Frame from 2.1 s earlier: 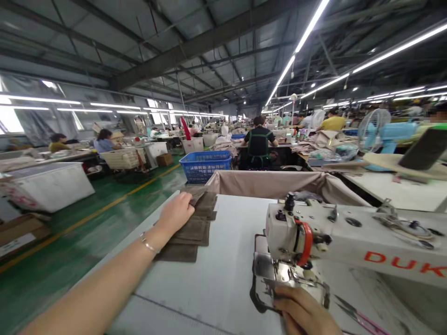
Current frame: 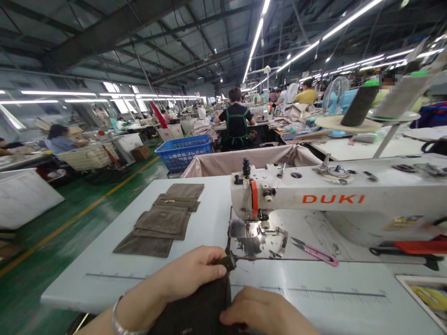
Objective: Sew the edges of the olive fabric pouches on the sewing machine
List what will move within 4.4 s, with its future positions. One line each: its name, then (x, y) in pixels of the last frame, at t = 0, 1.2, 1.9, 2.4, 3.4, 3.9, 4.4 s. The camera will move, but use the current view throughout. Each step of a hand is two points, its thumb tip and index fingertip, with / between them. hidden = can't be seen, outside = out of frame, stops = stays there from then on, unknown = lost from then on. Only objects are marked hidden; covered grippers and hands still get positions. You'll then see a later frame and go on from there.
olive fabric zip pouch: (199, 302) (220, 239) (219, 236) (223, 234) (221, 227) (221, 227) (221, 221)
left hand: (227, 271)/(228, 277) (243, 237)/(251, 232) (235, 253)/(250, 247) (239, 245)/(254, 239) (245, 247)/(254, 240) (246, 251)/(254, 249) (245, 240)/(250, 242)
right hand: outside/(220, 328) (254, 253)/(247, 250) (279, 244)/(269, 240) (255, 261)/(255, 267) (254, 254)/(248, 256) (264, 252)/(253, 251) (261, 250)/(250, 241)

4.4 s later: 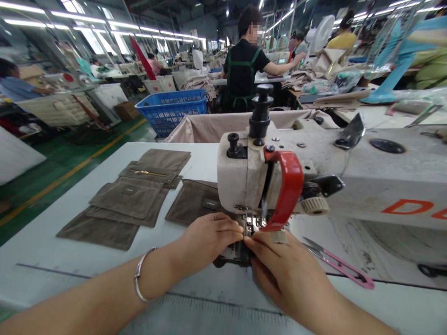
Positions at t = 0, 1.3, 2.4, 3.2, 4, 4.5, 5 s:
olive fabric zip pouch: (204, 208) (192, 280) (218, 278) (214, 283) (218, 283) (213, 266) (217, 240)
left hand: (237, 238)/(244, 239) (226, 240)/(240, 239) (234, 237)/(235, 231) (179, 325)/(183, 295) outside outside (245, 309)/(246, 298)
right hand: (260, 259)/(244, 243) (258, 265)/(238, 244) (260, 272)/(243, 255) outside outside unknown

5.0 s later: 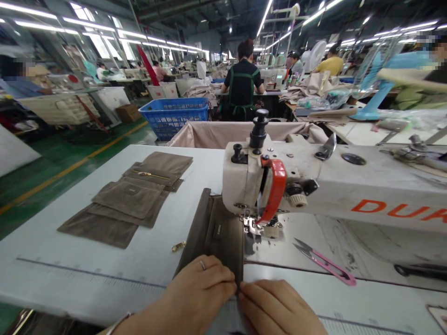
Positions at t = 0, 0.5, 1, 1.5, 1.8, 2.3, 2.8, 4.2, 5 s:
olive fabric zip pouch: (216, 238) (215, 213) (214, 195) (214, 189) (210, 192) (195, 237) (205, 264) (208, 213) (202, 208)
left hand: (240, 302)/(241, 293) (234, 251)/(241, 255) (235, 223)/(239, 227) (235, 217)/(239, 220) (235, 221)/(239, 224) (229, 238)/(242, 230) (240, 299)/(249, 256) (238, 239)/(242, 234) (239, 225)/(244, 229)
right hand: (252, 305)/(240, 298) (252, 273)/(238, 265) (253, 247)/(242, 235) (253, 246)/(241, 241) (254, 247)/(241, 243) (257, 258)/(241, 251) (263, 267)/(251, 274) (262, 236)/(270, 250) (256, 234)/(245, 230)

